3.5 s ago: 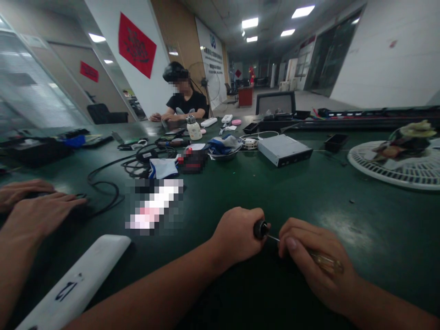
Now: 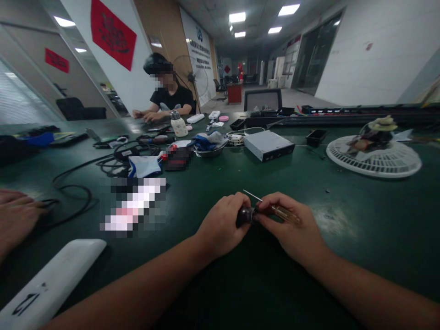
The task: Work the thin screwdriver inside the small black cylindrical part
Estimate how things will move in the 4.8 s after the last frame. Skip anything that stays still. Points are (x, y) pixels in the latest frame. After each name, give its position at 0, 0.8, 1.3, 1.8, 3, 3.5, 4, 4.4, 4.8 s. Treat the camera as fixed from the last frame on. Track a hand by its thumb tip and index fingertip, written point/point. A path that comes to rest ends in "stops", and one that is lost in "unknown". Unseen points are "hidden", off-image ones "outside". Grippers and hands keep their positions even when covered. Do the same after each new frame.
thin screwdriver with amber handle: (273, 208) (269, 207) (277, 210) (276, 219) (279, 220) (278, 219) (277, 221) stops
small black cylindrical part: (245, 215) (249, 219) (238, 208) (237, 208) (237, 211) stops
left hand: (246, 220)/(248, 211) (247, 220)/(256, 218) (238, 213)/(244, 205) (236, 212)/(242, 205) (238, 213)/(243, 210) (238, 214)/(244, 213) (239, 214)/(248, 213) stops
right hand: (258, 216)/(260, 209) (256, 220)/(257, 211) (281, 196)/(266, 212) (273, 201)/(265, 225) (273, 205)/(267, 230) (271, 209)/(264, 230) (273, 211)/(265, 233) (272, 212)/(264, 234) (271, 214)/(263, 235)

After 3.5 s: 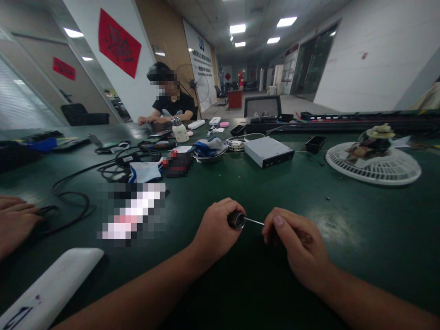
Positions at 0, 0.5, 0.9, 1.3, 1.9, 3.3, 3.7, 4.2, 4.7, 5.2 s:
thin screwdriver with amber handle: (278, 229) (278, 230) (277, 232) (277, 234) (278, 239) (279, 235) (278, 230) (275, 238) (280, 233) (279, 233)
right hand: (272, 218)/(265, 240) (273, 221)/(266, 243) (272, 221)/(265, 244) (271, 224)/(264, 245) (270, 227)/(267, 253) (271, 221)/(266, 246) (274, 219)/(265, 239) (269, 228)/(261, 249) (274, 221)/(267, 243) (271, 223)/(267, 246)

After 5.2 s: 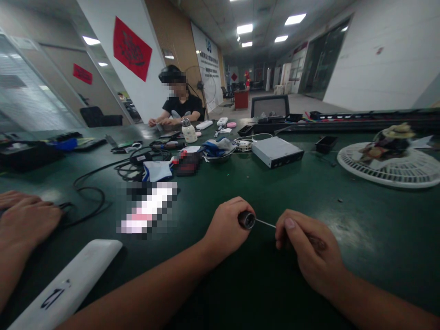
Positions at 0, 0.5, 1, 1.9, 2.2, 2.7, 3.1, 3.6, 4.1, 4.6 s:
thin screwdriver with amber handle: (290, 232) (287, 233) (289, 239) (299, 225) (276, 220) (274, 219) (278, 219) (276, 220) (277, 218) (290, 209)
small round metal disc: hidden hidden hidden (278, 230) hidden hidden hidden hidden (266, 228) (265, 220)
left hand: (246, 221)/(254, 222) (247, 222)/(257, 222) (248, 222)/(258, 221) (238, 220)/(255, 211) (236, 220)/(248, 210) (251, 223)/(249, 218) (248, 220)/(248, 213) (249, 221)/(250, 213) (250, 221)/(252, 213) (262, 228)/(262, 217)
right hand: (283, 222)/(278, 245) (281, 225)/(276, 249) (280, 226)/(276, 250) (287, 219)/(283, 233) (272, 228)/(264, 227) (276, 237)/(263, 231) (270, 235)/(265, 229) (279, 242)/(265, 231) (269, 232)/(266, 227) (268, 223)/(277, 219)

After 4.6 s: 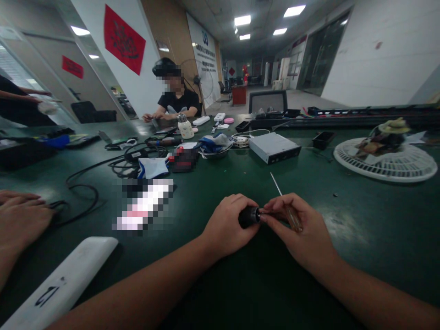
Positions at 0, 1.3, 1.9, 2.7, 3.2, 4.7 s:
thin screwdriver with amber handle: (286, 204) (281, 210) (290, 214) (282, 233) (288, 232) (285, 231)
small black cylindrical part: (249, 216) (250, 220) (242, 209) (243, 213) (244, 214) (246, 220)
left hand: (258, 222)/(259, 212) (257, 227)/(261, 216) (250, 213)/(245, 205) (252, 216)/(244, 209) (253, 218)/(245, 211) (251, 219)/(246, 213)
right hand: (265, 217)/(273, 213) (265, 224)/(274, 223) (295, 207)/(267, 208) (274, 222)/(264, 240) (275, 221)/(272, 243) (273, 222)/(270, 243)

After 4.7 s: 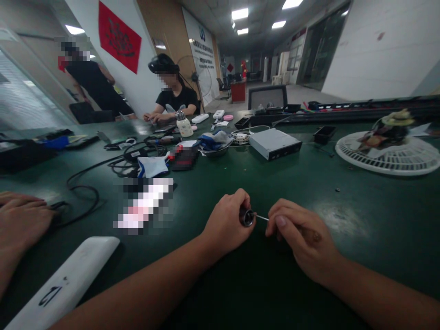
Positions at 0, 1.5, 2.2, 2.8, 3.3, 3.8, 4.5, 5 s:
thin screwdriver with amber handle: (287, 226) (286, 236) (285, 230) (285, 231) (288, 207) (267, 223) (284, 209) (291, 202)
small black cylindrical part: (246, 216) (245, 215) (247, 216) (247, 218) (244, 211) (240, 198) (243, 204) (251, 214)
small round metal disc: hidden hidden hidden hidden (269, 240) (265, 230) (260, 217) (262, 211)
left hand: (252, 216)/(247, 210) (251, 215)/(246, 209) (251, 216)/(247, 210) (247, 218)/(248, 212) (244, 213)/(246, 206) (246, 202)/(246, 194) (247, 209)/(250, 200) (261, 220)/(265, 211)
right hand: (274, 217)/(271, 239) (275, 229)/(272, 246) (275, 224)/(271, 241) (271, 224)/(270, 241) (270, 208)/(264, 211) (265, 236)/(259, 235) (264, 222)/(277, 221) (267, 215)/(282, 214)

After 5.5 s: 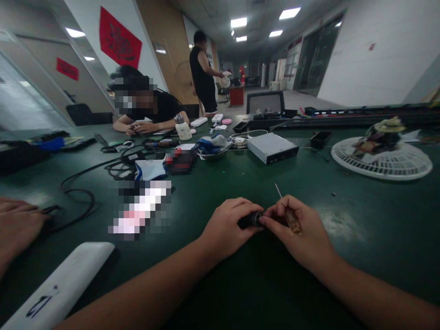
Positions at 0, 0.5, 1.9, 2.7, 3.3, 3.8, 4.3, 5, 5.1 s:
thin screwdriver with amber handle: (287, 209) (285, 209) (286, 209) (282, 225) (288, 226) (285, 231) (287, 226) (286, 229) (286, 223)
small black cylindrical part: (250, 219) (253, 223) (251, 223) (241, 214) (244, 215) stops
left hand: (262, 227)/(264, 214) (260, 230)/(267, 217) (262, 231)/(266, 220) (243, 216)/(245, 209) (248, 217)/(249, 212) (249, 218)/(249, 212) stops
right hand: (264, 219)/(279, 218) (265, 223)/(276, 219) (263, 221)/(275, 218) (275, 214)/(263, 232) (278, 214)/(272, 236) (274, 217)/(270, 240) (277, 211)/(275, 237) (275, 213)/(273, 237) (276, 211)/(274, 233)

